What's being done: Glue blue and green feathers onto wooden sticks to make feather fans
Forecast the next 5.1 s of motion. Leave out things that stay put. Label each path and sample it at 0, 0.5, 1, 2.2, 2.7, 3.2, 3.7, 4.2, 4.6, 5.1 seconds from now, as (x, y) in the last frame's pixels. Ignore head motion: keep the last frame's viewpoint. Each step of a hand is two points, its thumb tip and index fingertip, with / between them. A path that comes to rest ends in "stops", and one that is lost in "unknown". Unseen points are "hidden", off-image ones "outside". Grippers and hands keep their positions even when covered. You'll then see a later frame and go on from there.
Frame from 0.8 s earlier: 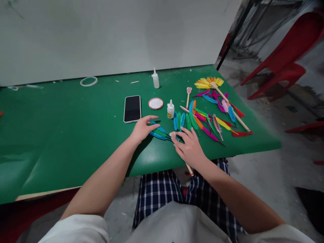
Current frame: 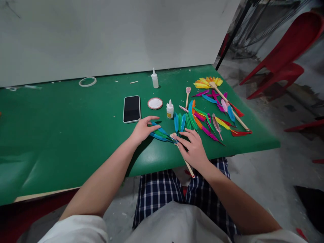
blue and green feather fan on wooden stick: (174, 138) (178, 142) (177, 142) (181, 140) (178, 141) (177, 141) (185, 135) (198, 148) stops
left hand: (161, 126)/(159, 118) (154, 118)/(155, 113) (145, 113)/(147, 111) (135, 108)/(152, 116) (137, 108)/(153, 116) unknown
right hand: (180, 143)/(174, 136) (192, 160)/(192, 164) (184, 169)/(187, 178) (182, 171)/(182, 175) (180, 171)/(180, 177) (179, 172)/(180, 177) (180, 169)/(180, 173) (211, 144)/(208, 144) (210, 147)/(207, 146) (211, 148)/(209, 147)

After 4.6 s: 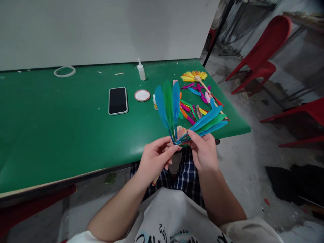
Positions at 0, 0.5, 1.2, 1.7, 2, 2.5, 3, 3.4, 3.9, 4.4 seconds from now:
blue and green feather fan on wooden stick: (181, 134) (181, 134) (181, 134) (179, 136) (178, 136) (178, 136) (178, 136) (179, 136) (178, 137) (172, 135)
left hand: (179, 146)/(180, 145) (178, 146)/(180, 146) (178, 145)/(181, 147) (178, 143)/(178, 150) (178, 143)/(176, 152) (178, 144)/(179, 151) (176, 147)/(181, 148) (177, 148)/(181, 148) (180, 144)/(179, 146) (176, 142)/(176, 138)
right hand: (189, 131)/(188, 131) (189, 131)/(188, 131) (188, 132)/(188, 131) (185, 133)/(184, 133) (185, 133)/(181, 133) (184, 134)/(181, 134) (185, 134)/(183, 135) (185, 133)/(183, 135) (184, 135)/(181, 137) (183, 131)/(182, 132)

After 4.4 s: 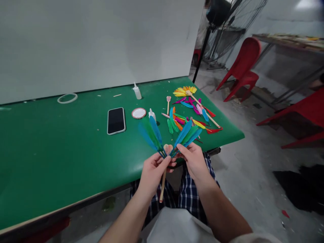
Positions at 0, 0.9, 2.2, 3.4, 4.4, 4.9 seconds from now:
blue and green feather fan on wooden stick: (168, 150) (153, 149) (168, 149) (167, 149) (160, 150) (157, 151)
left hand: (172, 157)/(172, 152) (158, 154)/(158, 154) (169, 159)/(170, 160) (168, 158)/(172, 161) (161, 156)/(163, 162) (159, 156)/(161, 162)
right hand: (177, 145)/(177, 146) (167, 154)/(165, 153) (173, 145)/(174, 145) (171, 145)/(172, 146) (161, 151)/(161, 150) (157, 153)/(160, 155)

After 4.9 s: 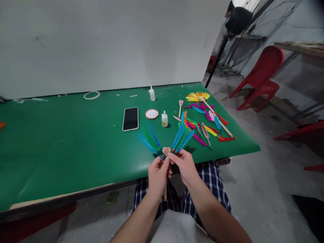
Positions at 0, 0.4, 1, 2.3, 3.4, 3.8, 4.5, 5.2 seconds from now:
blue and green feather fan on wooden stick: (167, 152) (164, 151) (160, 148) (166, 146) stops
green feather: (181, 130) (181, 130) (181, 130) (181, 130) (182, 130) (171, 141) (154, 135) (154, 136)
left hand: (169, 157)/(170, 163) (167, 156)/(167, 159) (164, 152)/(165, 153) (171, 174)/(180, 169) (172, 175)/(180, 170) (158, 142)/(156, 129) (152, 130)/(153, 130) (155, 134)/(155, 121)
right hand: (168, 153)/(170, 155) (167, 153)/(168, 155) (165, 177)/(171, 174) (186, 145)/(185, 145) (195, 143)/(195, 144) (184, 148)/(183, 148) (169, 140)/(167, 139) (176, 150)/(169, 148)

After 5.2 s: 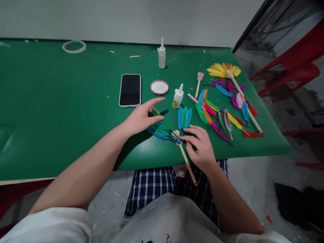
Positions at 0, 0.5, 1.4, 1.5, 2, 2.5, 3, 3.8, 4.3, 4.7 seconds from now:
left hand: (163, 117)/(165, 99) (164, 119)/(167, 100) (163, 114)/(162, 99) (163, 115)/(164, 100) (162, 109)/(162, 98) (165, 117)/(166, 102) (166, 117)/(166, 101) (163, 110)/(162, 98) (166, 116)/(166, 100) (152, 98)/(151, 90)

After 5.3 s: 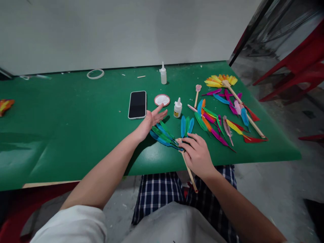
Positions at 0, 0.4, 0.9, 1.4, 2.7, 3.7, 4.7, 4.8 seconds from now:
green feather: (166, 129) (167, 130) (173, 136) (173, 132) (160, 113) (161, 113) stops
white glue bottle with yellow label: (178, 109) (178, 109) (178, 109) (178, 109) (183, 101) (186, 102) (188, 104) (188, 104)
left hand: (147, 107)/(164, 104) (167, 125)/(172, 115) (175, 137)/(174, 135) (171, 130)/(172, 131) (155, 118)/(160, 113) stops
right hand: (186, 149)/(178, 145) (186, 149)/(178, 145) (185, 149)/(178, 144) (198, 127)/(192, 121) (178, 101)/(182, 99) (177, 102)/(185, 99) (180, 102)/(181, 100) (180, 102)/(181, 100)

